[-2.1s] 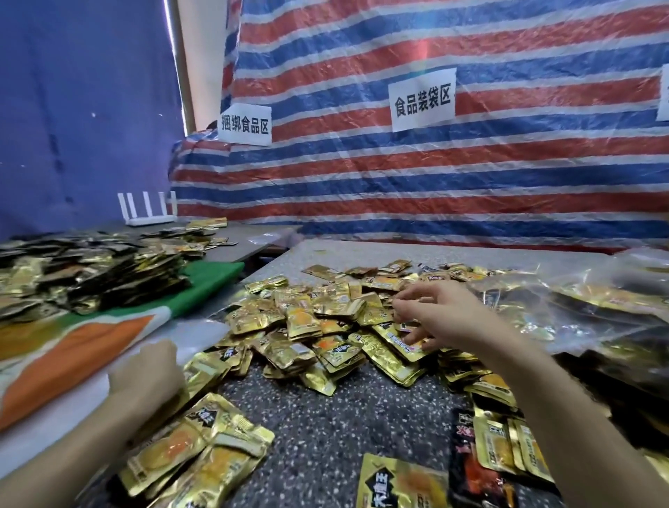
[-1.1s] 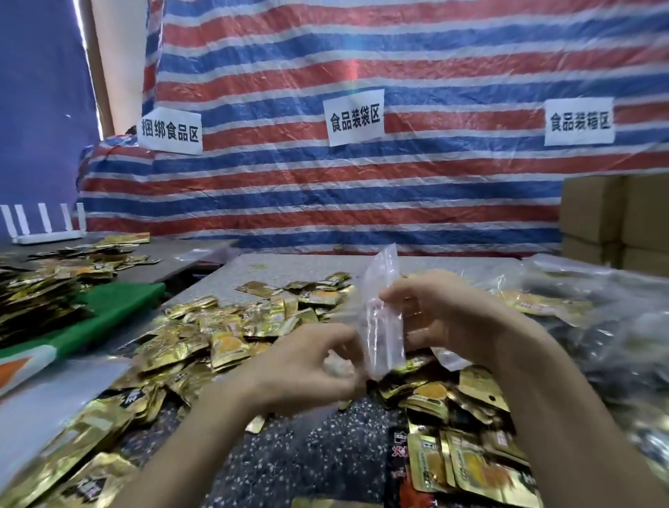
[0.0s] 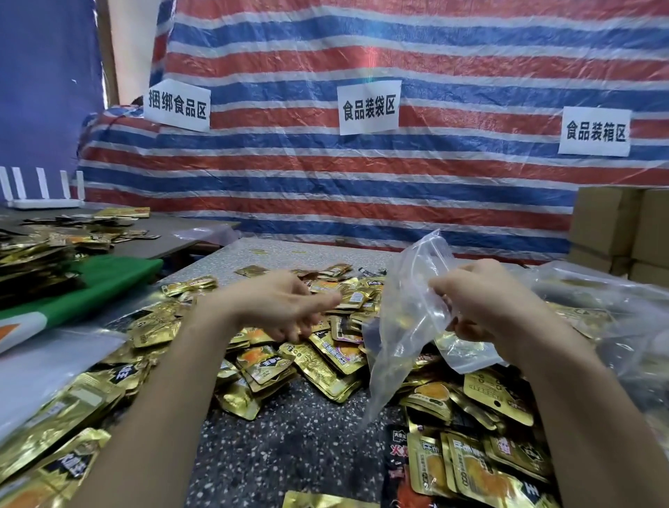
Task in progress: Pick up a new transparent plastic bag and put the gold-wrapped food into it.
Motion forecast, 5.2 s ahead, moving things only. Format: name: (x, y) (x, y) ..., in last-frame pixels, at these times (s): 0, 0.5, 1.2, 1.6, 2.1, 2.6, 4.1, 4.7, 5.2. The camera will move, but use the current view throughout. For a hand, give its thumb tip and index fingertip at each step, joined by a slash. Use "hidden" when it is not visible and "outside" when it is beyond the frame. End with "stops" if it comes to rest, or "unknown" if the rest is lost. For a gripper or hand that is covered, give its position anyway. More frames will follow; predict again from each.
transparent zip bag: (406, 319) (384, 329) (365, 363) (336, 379) (377, 393) (385, 354) (367, 367) (364, 380) (372, 379)
bundle of gold snack packets: (263, 369) (268, 366) (319, 225) (338, 264) (320, 300) (361, 322) (362, 409) (368, 412) (377, 412)
bundle of gold snack packets: (319, 372) (319, 372) (319, 372) (319, 372) (319, 372) (319, 372) (306, 355) (338, 216) (367, 375)
left hand: (345, 297)/(319, 325) (272, 351)/(284, 345) (292, 179)/(307, 186) (316, 230)/(325, 233) (307, 252)/(315, 261) (389, 256)/(370, 256) (301, 326)/(286, 329) (326, 189)/(314, 183) (392, 285)/(356, 296)
right hand: (430, 299)/(430, 301) (379, 284)/(408, 302) (353, 310)/(387, 323) (365, 332)/(370, 337) (387, 330)/(385, 328) (381, 268)/(377, 275) (389, 265)/(386, 280) (387, 269)/(380, 293) (398, 251)/(391, 271)

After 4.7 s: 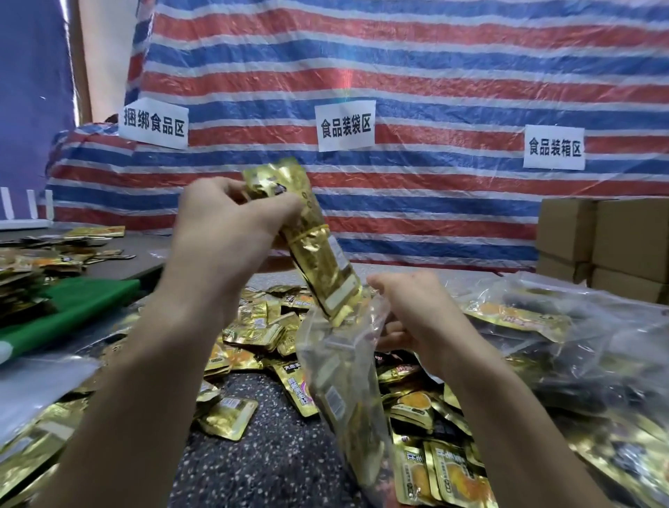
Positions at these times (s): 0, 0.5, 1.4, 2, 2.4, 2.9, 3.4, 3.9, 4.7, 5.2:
transparent zip bag: (347, 393) (354, 391) (332, 364) (324, 366) (345, 386) (370, 391) (349, 363) (347, 364) (353, 364) (357, 377)
bundle of gold snack packets: (350, 424) (359, 423) (317, 396) (314, 396) (340, 439) (352, 438) (325, 399) (326, 399) (335, 400) (342, 402)
bundle of gold snack packets: (311, 241) (346, 387) (326, 380) (323, 382) (339, 424) (353, 417) (329, 387) (329, 388) (338, 388) (346, 391)
left hand: (304, 209)/(292, 204) (370, 298)/(337, 310) (307, 296)/(331, 286) (304, 314)/(314, 310) (320, 282)/(303, 280) (303, 307)/(309, 304) (301, 276)/(303, 278) (290, 282)/(291, 286) (300, 287)/(298, 288) (331, 293)/(331, 294)
right hand: (365, 283)/(360, 307) (375, 265)/(369, 285) (378, 341)/(363, 289) (375, 297)/(373, 315) (393, 292)/(379, 287) (433, 310)/(403, 304) (412, 305)/(409, 313) (411, 301)/(415, 303) (409, 285)/(407, 270) (329, 290)/(335, 286)

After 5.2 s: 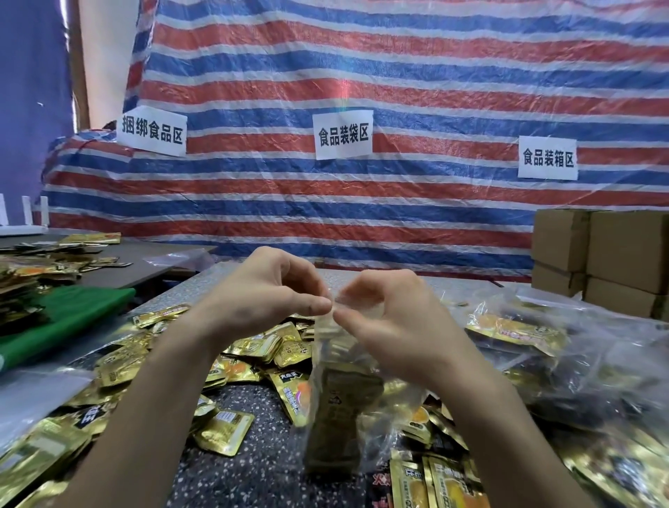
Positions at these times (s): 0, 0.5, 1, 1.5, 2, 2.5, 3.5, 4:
left hand: (329, 307)/(329, 308) (343, 314)/(341, 314) (336, 316)/(332, 316) (344, 325)/(343, 325) (350, 317)/(347, 315) (355, 314)/(352, 310) (359, 306)/(357, 315) (349, 306)/(355, 312)
right hand: (327, 304)/(333, 299) (338, 309)/(347, 315) (344, 314)/(350, 318) (345, 324)/(349, 321) (350, 322)/(356, 319) (347, 313)/(354, 313) (350, 309)/(358, 315) (364, 318)/(368, 321)

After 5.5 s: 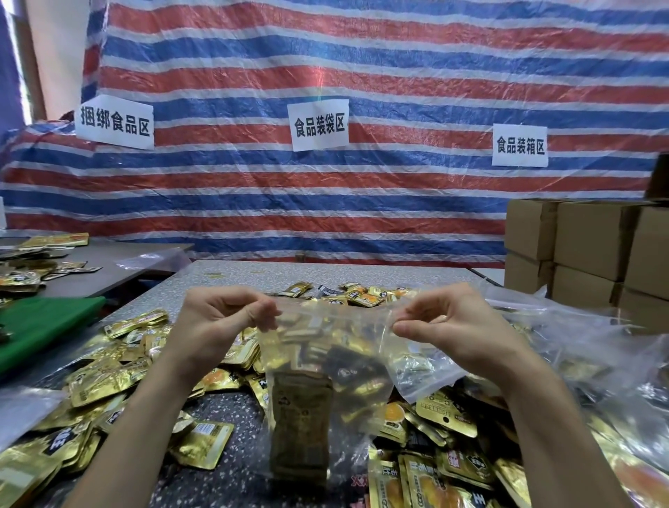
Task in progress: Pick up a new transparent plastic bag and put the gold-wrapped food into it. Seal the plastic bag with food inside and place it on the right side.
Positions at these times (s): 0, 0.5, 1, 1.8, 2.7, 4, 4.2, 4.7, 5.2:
transparent zip bag: (324, 388) (324, 390) (314, 397) (310, 343) (438, 323) (449, 336) stops
bundle of gold snack packets: (300, 427) (299, 426) (288, 426) (294, 366) (432, 312) (428, 322) stops
bundle of gold snack packets: (303, 417) (303, 416) (291, 415) (300, 358) (432, 318) (428, 330) stops
transparent zip bag: hidden hidden hidden hidden hidden outside outside (289, 447) (318, 502)
left hand: (269, 306)/(277, 311) (266, 304)/(275, 313) (280, 317)/(290, 312) (293, 274)/(254, 277) (339, 330)/(337, 339) outside outside outside outside
right hand: (389, 329)/(392, 332) (389, 332)/(404, 334) (364, 350)/(366, 359) (296, 371)/(298, 349) (445, 313)/(429, 310) (305, 503)/(302, 479) (300, 507)/(302, 481) (350, 472)/(318, 491) (361, 484)/outside

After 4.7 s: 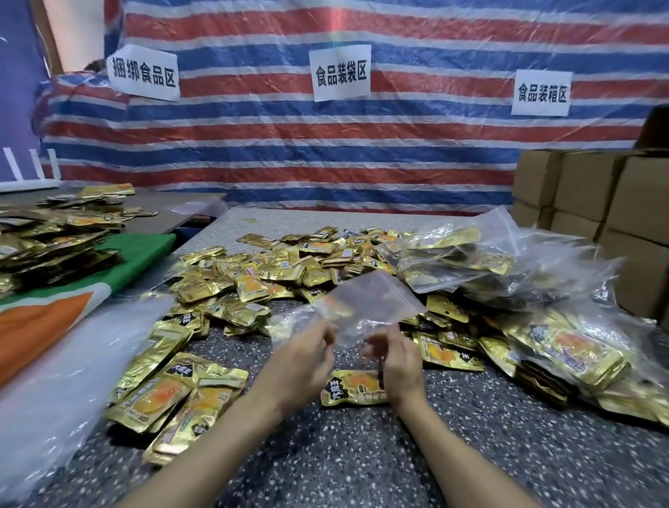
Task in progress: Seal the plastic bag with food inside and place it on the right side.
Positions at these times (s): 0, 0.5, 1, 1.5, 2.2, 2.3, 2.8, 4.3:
transparent zip bag: (350, 309) (367, 339) (358, 349) (353, 343) (296, 331) (295, 335) (319, 336) (309, 347)
bundle of gold snack packets: (239, 312) (239, 312) (239, 312) (239, 312) (239, 312) (239, 312) (285, 288) (310, 349)
left hand: (331, 348)/(333, 348) (331, 374)/(330, 374) (366, 352)/(358, 365) (335, 343)/(333, 362) (299, 325)/(288, 339) (298, 325)/(285, 340) (316, 334)/(301, 346) (279, 294)/(290, 316)
right hand: (388, 321)/(364, 341) (392, 333)/(382, 344) (339, 366)/(356, 382) (377, 322)/(385, 359) (260, 298)/(275, 307) (249, 303)/(270, 308) (294, 288)/(301, 282) (325, 308)/(325, 280)

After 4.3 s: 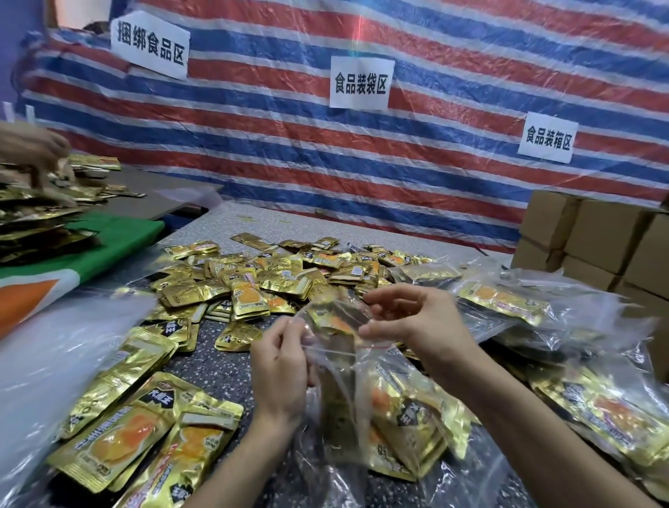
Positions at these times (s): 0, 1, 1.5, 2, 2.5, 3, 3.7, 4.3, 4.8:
transparent zip bag: (337, 393) (339, 377) (334, 375) (341, 376) (351, 416) (334, 413) (336, 377) (351, 358) (361, 365)
bundle of gold snack packets: (340, 398) (331, 409) (323, 408) (330, 415) (356, 421) (339, 433) (329, 419) (342, 387) (352, 396)
bundle of gold and black snack packets: (339, 328) (339, 328) (334, 322) (400, 264) (391, 331) (373, 351) (343, 372) (351, 361) (358, 381)
left hand: (299, 317)/(311, 346) (305, 315)/(313, 344) (303, 316)/(312, 344) (311, 316)/(317, 345) (329, 324)/(328, 366) (336, 327)/(344, 361) (364, 324)/(344, 325) (315, 313)/(337, 316) (324, 323)/(320, 311)

